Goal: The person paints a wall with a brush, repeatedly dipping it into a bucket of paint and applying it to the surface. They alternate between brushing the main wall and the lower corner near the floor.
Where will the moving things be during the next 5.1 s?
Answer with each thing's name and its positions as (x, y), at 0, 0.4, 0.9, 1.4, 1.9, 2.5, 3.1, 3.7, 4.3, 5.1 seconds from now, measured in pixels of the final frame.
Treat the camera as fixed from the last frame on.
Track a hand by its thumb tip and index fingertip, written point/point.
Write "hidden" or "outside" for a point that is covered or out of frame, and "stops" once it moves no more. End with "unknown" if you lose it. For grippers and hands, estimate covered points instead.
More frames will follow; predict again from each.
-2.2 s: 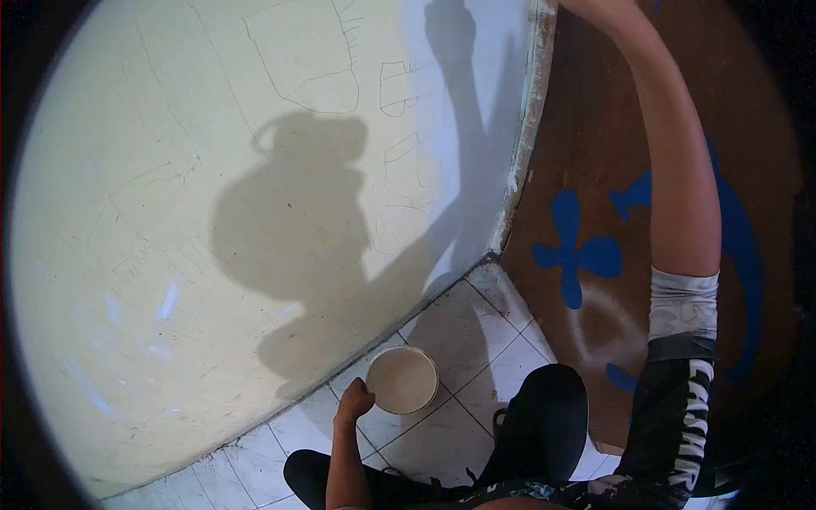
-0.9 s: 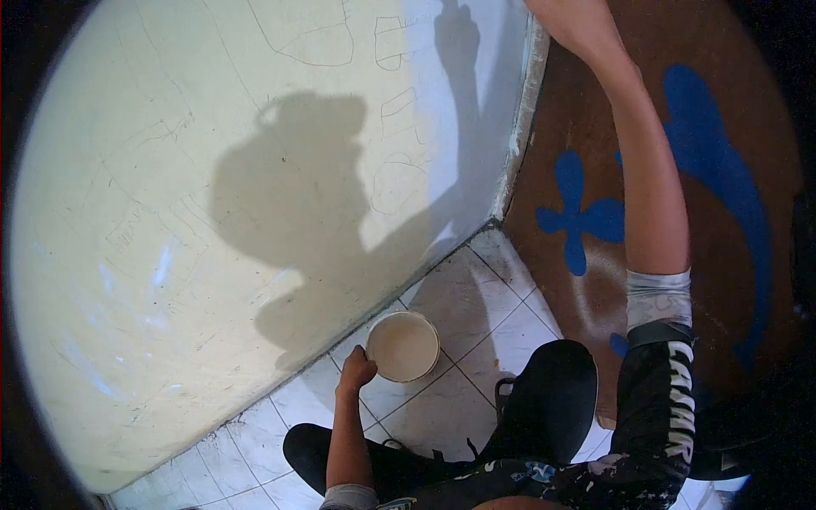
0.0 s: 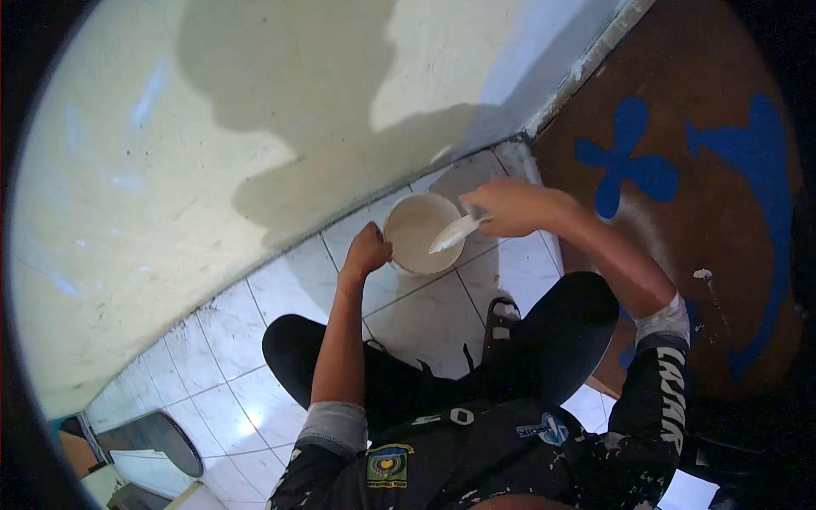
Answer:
wide paintbrush: (459, 231) (424, 234) (421, 244) (449, 225) (455, 186) outside hidden hidden hidden outside
right hand: (484, 223)/(478, 213) (440, 243)/(424, 232) (440, 247)/(427, 236) (467, 211)/(473, 213) (483, 173)/(484, 178) (641, 11)/(633, 4) unknown

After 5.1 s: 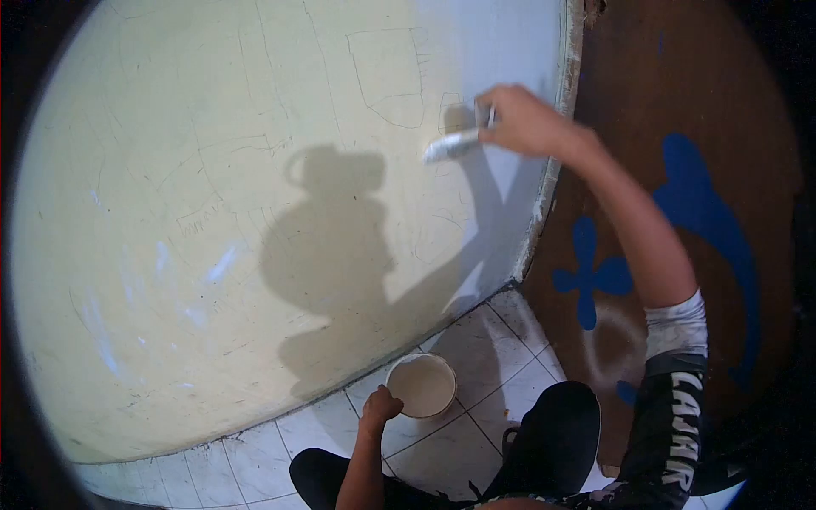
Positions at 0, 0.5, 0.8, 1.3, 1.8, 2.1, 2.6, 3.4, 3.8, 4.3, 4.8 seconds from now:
wide paintbrush: (460, 142) (459, 98) (458, 71) (465, 192) (469, 113) (471, 62) (460, 259) (425, 378) (428, 387) (443, 370) (449, 341)
right hand: (483, 128)/(483, 108) outside (478, 111)/(481, 86) (491, 199)/(490, 182) outside (490, 97)/(499, 80) (492, 262)/(489, 244) (437, 384)/(422, 378) (444, 387)/(433, 383) (454, 360)/(458, 360) (471, 326)/(474, 329)

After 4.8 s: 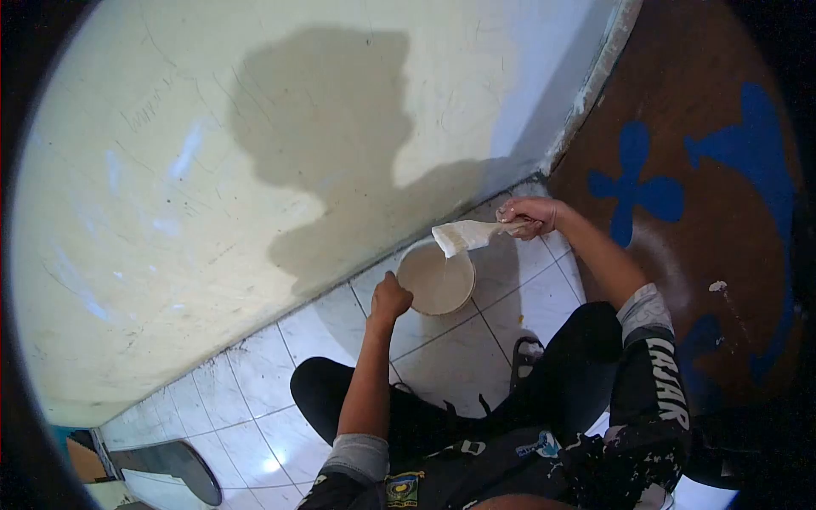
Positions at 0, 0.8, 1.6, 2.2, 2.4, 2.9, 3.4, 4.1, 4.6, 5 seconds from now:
wide paintbrush: (476, 233) (509, 108) outside hidden (516, 62) hidden (520, 110) (524, 109) (526, 108) outside
right hand: (503, 218)/(507, 223) (560, 124)/(545, 129) (558, 15)/outside outside (543, 99)/(547, 77) unknown

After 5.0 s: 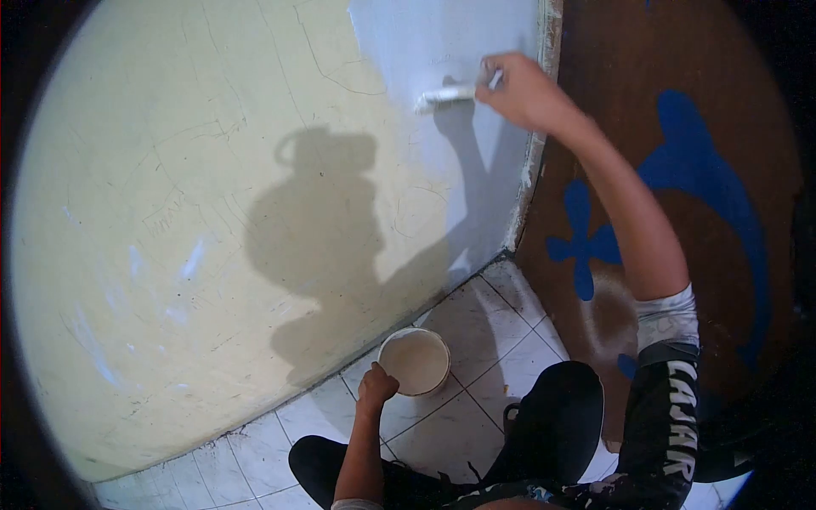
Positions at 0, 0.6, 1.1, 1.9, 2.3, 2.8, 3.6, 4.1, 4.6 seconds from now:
wide paintbrush: (454, 93) (452, 91) (453, 228) (457, 196) (464, 263) (477, 147) (472, 244) (478, 182) (464, 191)
right hand: (481, 93)/(488, 84) (471, 124)/(479, 108) (467, 239)/(463, 224) (469, 228)/(472, 217) (474, 274)/(473, 260) (495, 170)/(498, 153) (484, 261)/(485, 250) (493, 190)/(498, 182) (472, 222)/(477, 214)

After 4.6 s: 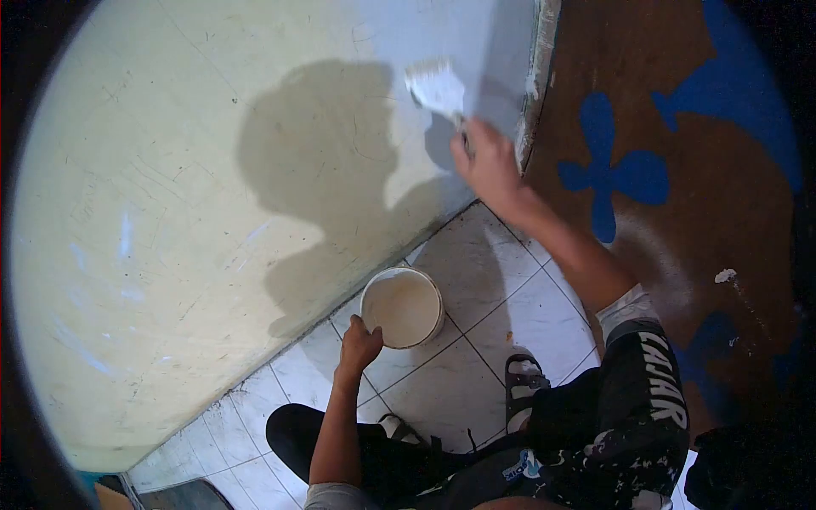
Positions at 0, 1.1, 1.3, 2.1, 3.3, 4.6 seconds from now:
wide paintbrush: (444, 97) (414, 316) (413, 316) (424, 303) (437, 163) (449, 220)
left hand: (378, 328)/(361, 324) (387, 323)/(377, 322) (387, 325)/(376, 323) (363, 341)/(356, 336) (374, 339)/(358, 338) (374, 339)/(356, 338)
right hand: (457, 137)/(464, 127) (429, 314)/(417, 307) (427, 317)/(417, 310) (448, 288)/(454, 295) (454, 171)/(458, 184) (458, 223)/(463, 231)

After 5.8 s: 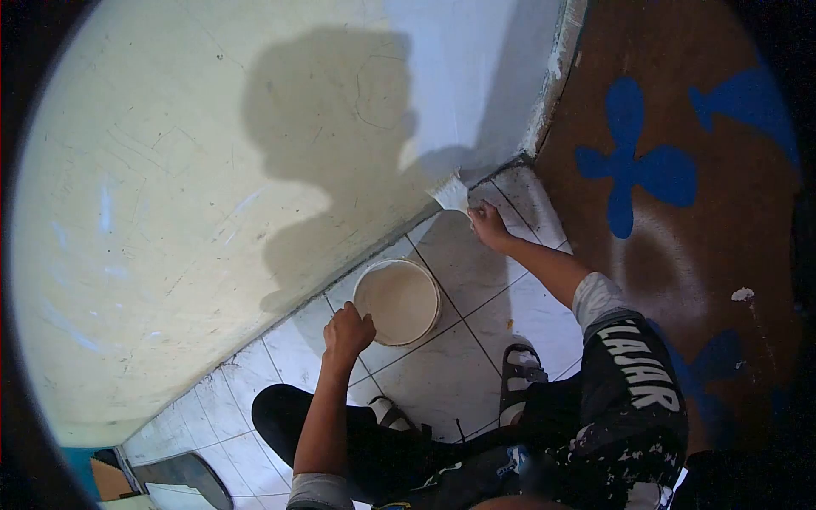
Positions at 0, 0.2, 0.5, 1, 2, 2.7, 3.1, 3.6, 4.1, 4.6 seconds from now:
wide paintbrush: (458, 199) (462, 208) (457, 186) (463, 70) (459, 218) (453, 174) (456, 217) (445, 210) (449, 181) (451, 214)
right hand: (468, 207)/(472, 210) (472, 215)/(480, 214) (466, 191)/(471, 197) (479, 102)/(485, 120) (465, 225)/(472, 229) (463, 184)/(470, 193) (472, 230)/(470, 212) (460, 210)/(458, 200) (464, 194)/(470, 181) (460, 225)/(462, 207)

